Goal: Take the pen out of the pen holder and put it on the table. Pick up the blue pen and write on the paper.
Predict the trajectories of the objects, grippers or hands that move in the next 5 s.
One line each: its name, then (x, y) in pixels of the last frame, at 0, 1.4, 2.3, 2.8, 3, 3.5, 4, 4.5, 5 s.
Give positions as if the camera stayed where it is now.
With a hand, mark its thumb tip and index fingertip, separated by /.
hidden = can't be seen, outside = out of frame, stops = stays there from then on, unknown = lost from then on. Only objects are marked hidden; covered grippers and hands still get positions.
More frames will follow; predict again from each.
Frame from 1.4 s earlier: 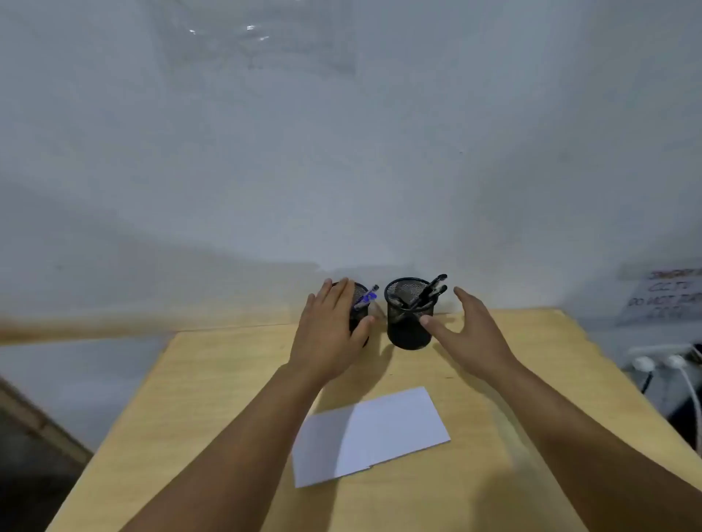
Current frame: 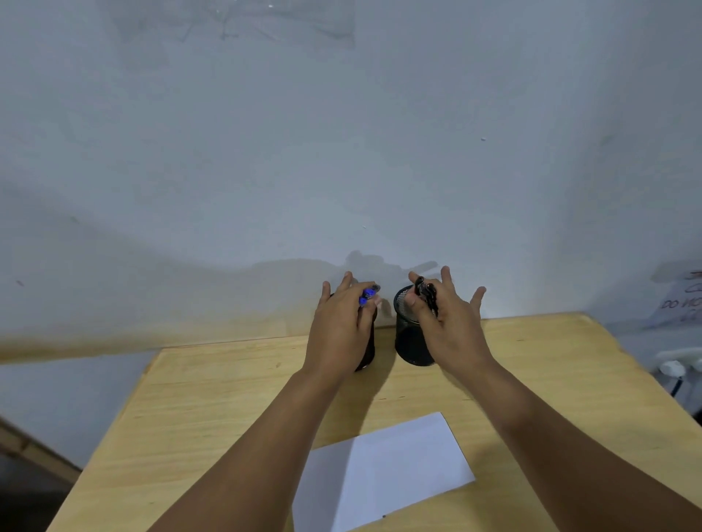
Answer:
blue pen with clear barrel: (367, 296) (204, 505) (185, 491) (301, 460) (342, 449) (370, 437) (387, 424) (395, 462) (397, 442)
blue pen with clear barrel: hidden (219, 493) (210, 479) stops
bunch of black pens: (426, 293) (229, 494) (222, 504) (222, 465) stops
clear pen cap with blue clip: hidden hidden hidden (263, 403) (290, 423) (315, 429) (311, 407) (322, 414) (318, 410)
left hand: (372, 292)/(375, 282) (222, 414)/(199, 451) (192, 446)/(190, 445) (272, 415)/(265, 371) (301, 426)/(295, 416) (320, 430)/(322, 421) (304, 401)/(303, 395) (317, 401)/(312, 402) (312, 505)/(298, 471)
right hand: (416, 287)/(412, 281) (225, 436)/(244, 457) (226, 446)/(225, 441) (281, 452)/(284, 437) (332, 441)/(325, 441) (326, 433)/(333, 435) (355, 426)/(353, 415) (369, 436)/(371, 404) (396, 420)/(373, 405)

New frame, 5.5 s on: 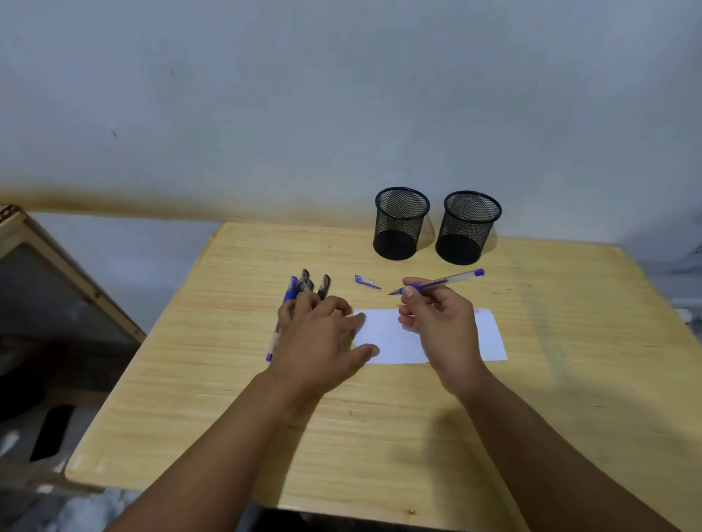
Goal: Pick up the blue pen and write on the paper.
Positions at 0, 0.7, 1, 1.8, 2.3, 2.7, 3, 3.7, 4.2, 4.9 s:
blue pen with clear barrel: (439, 282) (408, 292) (407, 294) (405, 294) (406, 295) (406, 293) (406, 293) (414, 293) (444, 288) (486, 318)
left hand: (379, 343)/(368, 316) (374, 346)/(357, 337) (373, 344)/(357, 336) (373, 344)/(357, 336) (373, 343)/(357, 337) (372, 344)/(356, 336) (372, 344)/(356, 336) (374, 344)/(356, 337) (377, 338)/(360, 325) (360, 274)/(365, 264)
right hand: (409, 289)/(404, 282) (373, 299)/(384, 298) (370, 302)/(382, 300) (369, 301)/(381, 299) (371, 302)/(383, 299) (371, 302)/(384, 299) (371, 302)/(385, 298) (378, 300)/(391, 298) (408, 285)/(412, 288) (443, 314)/(449, 318)

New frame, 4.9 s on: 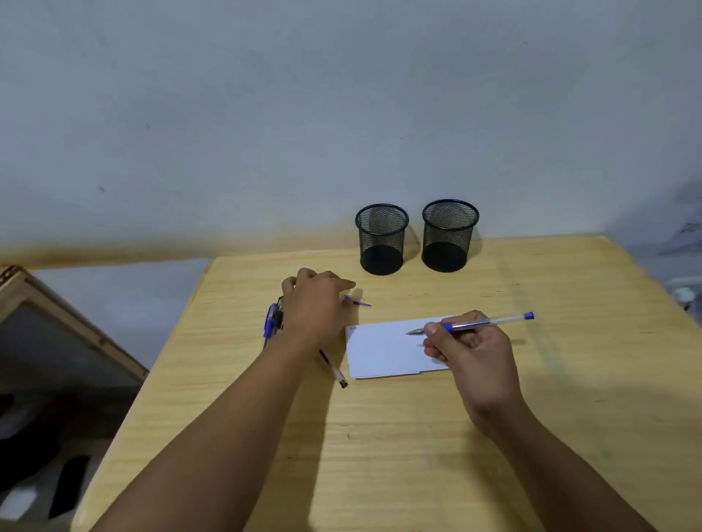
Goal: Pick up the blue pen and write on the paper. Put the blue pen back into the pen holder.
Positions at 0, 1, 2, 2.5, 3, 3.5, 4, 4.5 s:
blue pen with clear barrel: (472, 325) (458, 308) (455, 332) (457, 334) (453, 329) (431, 248) (403, 229) (398, 224)
clear pen cap with blue clip: (355, 301) (386, 323) (396, 345) (399, 351) (401, 347) (419, 291) (440, 228) hidden
left hand: (348, 294)/(354, 283) (372, 322)/(375, 319) (382, 344)/(388, 339) (371, 354)/(389, 343) (368, 348)/(385, 344) (379, 294)/(371, 273) (384, 241)/(359, 226) (386, 238)/(359, 222)
right hand: (430, 326)/(436, 329) (412, 314)/(420, 313) (406, 343)/(417, 335) (420, 346)/(425, 341) (423, 341)/(417, 333) (419, 272)/(428, 267) (425, 227)/(416, 224) (389, 221)/(388, 225)

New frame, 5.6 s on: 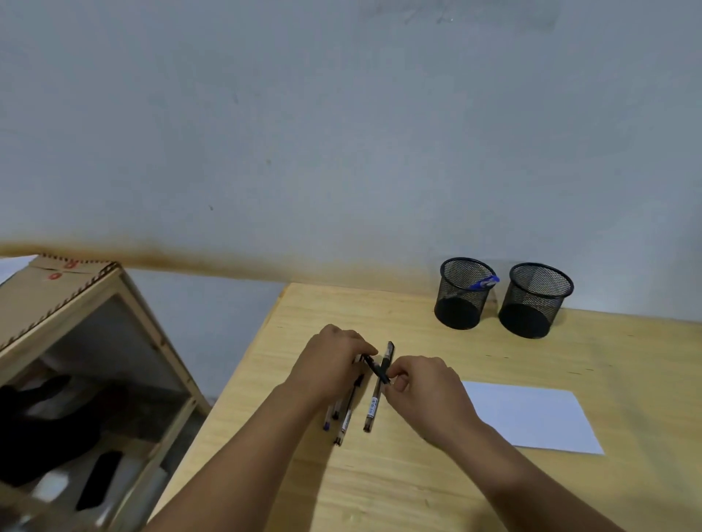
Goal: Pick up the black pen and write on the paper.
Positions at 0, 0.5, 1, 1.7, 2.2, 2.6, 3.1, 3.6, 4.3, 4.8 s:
black pen with white label: (383, 376) (473, 407) (537, 429) (551, 434) (523, 424) (547, 393) (505, 377) (485, 382) (479, 379) (484, 380)
clear pen cap with black clip: (367, 360) (413, 380) (449, 396) (410, 362) stops
left hand: (363, 357)/(377, 345) (422, 382)/(423, 376) (451, 395)/(453, 390) (404, 363)/(406, 375) (433, 405)/(424, 374) (446, 441)/(434, 415) (450, 442)/(435, 411) (457, 451)/(442, 425) (451, 444)/(435, 420) (452, 444)/(437, 419)
right hand: (388, 379)/(385, 375) (437, 397)/(428, 394) (460, 401)/(465, 407) (492, 398)/(495, 385) (506, 396)/(489, 379) (499, 385)/(495, 369) (478, 369)/(472, 360) (464, 382)/(464, 384) (455, 379)/(456, 385) (458, 381)/(459, 385)

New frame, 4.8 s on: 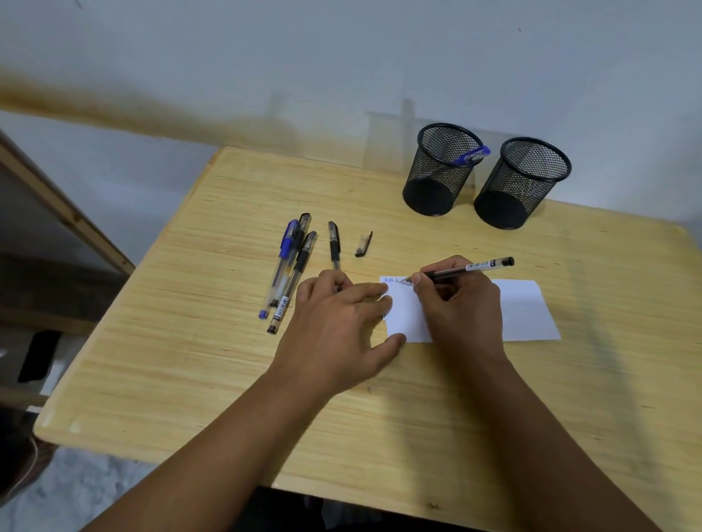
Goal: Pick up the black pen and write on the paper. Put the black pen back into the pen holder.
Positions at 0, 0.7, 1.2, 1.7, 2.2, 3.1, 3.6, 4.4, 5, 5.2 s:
black pen with white label: (461, 270) (461, 268) (461, 268) (475, 268) (524, 273) (609, 327) (567, 326) (536, 268) (536, 137) (499, 133)
clear pen cap with black clip: (363, 245) (363, 245) (363, 245) (363, 245) (363, 245) (413, 254) (456, 333) (476, 323) hidden hidden
left hand: (403, 336)/(389, 310) (402, 336)/(389, 309) (403, 334)/(388, 305) (403, 335)/(388, 309) (407, 330)/(393, 291) (409, 253)/(410, 245) (451, 342)/(460, 327) (476, 337)/(486, 316) (452, 190)/(415, 158) (461, 184)/(423, 142)
right hand: (418, 272)/(419, 275) (421, 270)/(420, 275) (420, 269)/(420, 273) (434, 266)/(429, 275) (477, 269)/(476, 269) (556, 321)/(559, 316) (504, 334)/(520, 331) (506, 305)/(520, 295) (570, 149)/(560, 144) (539, 120)/(524, 125)

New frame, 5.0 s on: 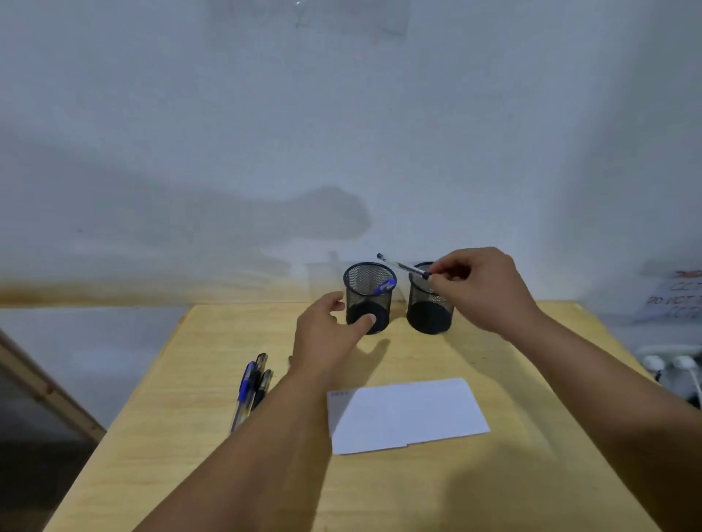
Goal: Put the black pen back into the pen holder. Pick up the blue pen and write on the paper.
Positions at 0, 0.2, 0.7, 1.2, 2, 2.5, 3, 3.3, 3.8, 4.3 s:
blue pen with clear barrel: (241, 401) (241, 401) (241, 401) (241, 401) (241, 409) (222, 414) (291, 418) (384, 454) (416, 444) (402, 445)
black pen with white label: (415, 270) (395, 267) (381, 277) (385, 283) stops
left hand: (371, 314)/(342, 292) (381, 305)/(348, 277) (376, 301)/(354, 279) (279, 330)/(278, 325) (238, 369)/(235, 378) (210, 368)/(213, 371) (257, 375)/(261, 372) (345, 403)/(352, 395) (376, 412)/(379, 418) (351, 408)/(353, 410)
right hand: (436, 277)/(428, 275) (415, 258)/(408, 261) (381, 267)/(384, 270) (321, 333)/(319, 335) (221, 432)/(234, 434) (209, 445)/(222, 439) (301, 472)/(302, 458) (373, 453)/(376, 445) (396, 441)/(397, 443) (372, 434)/(376, 440)

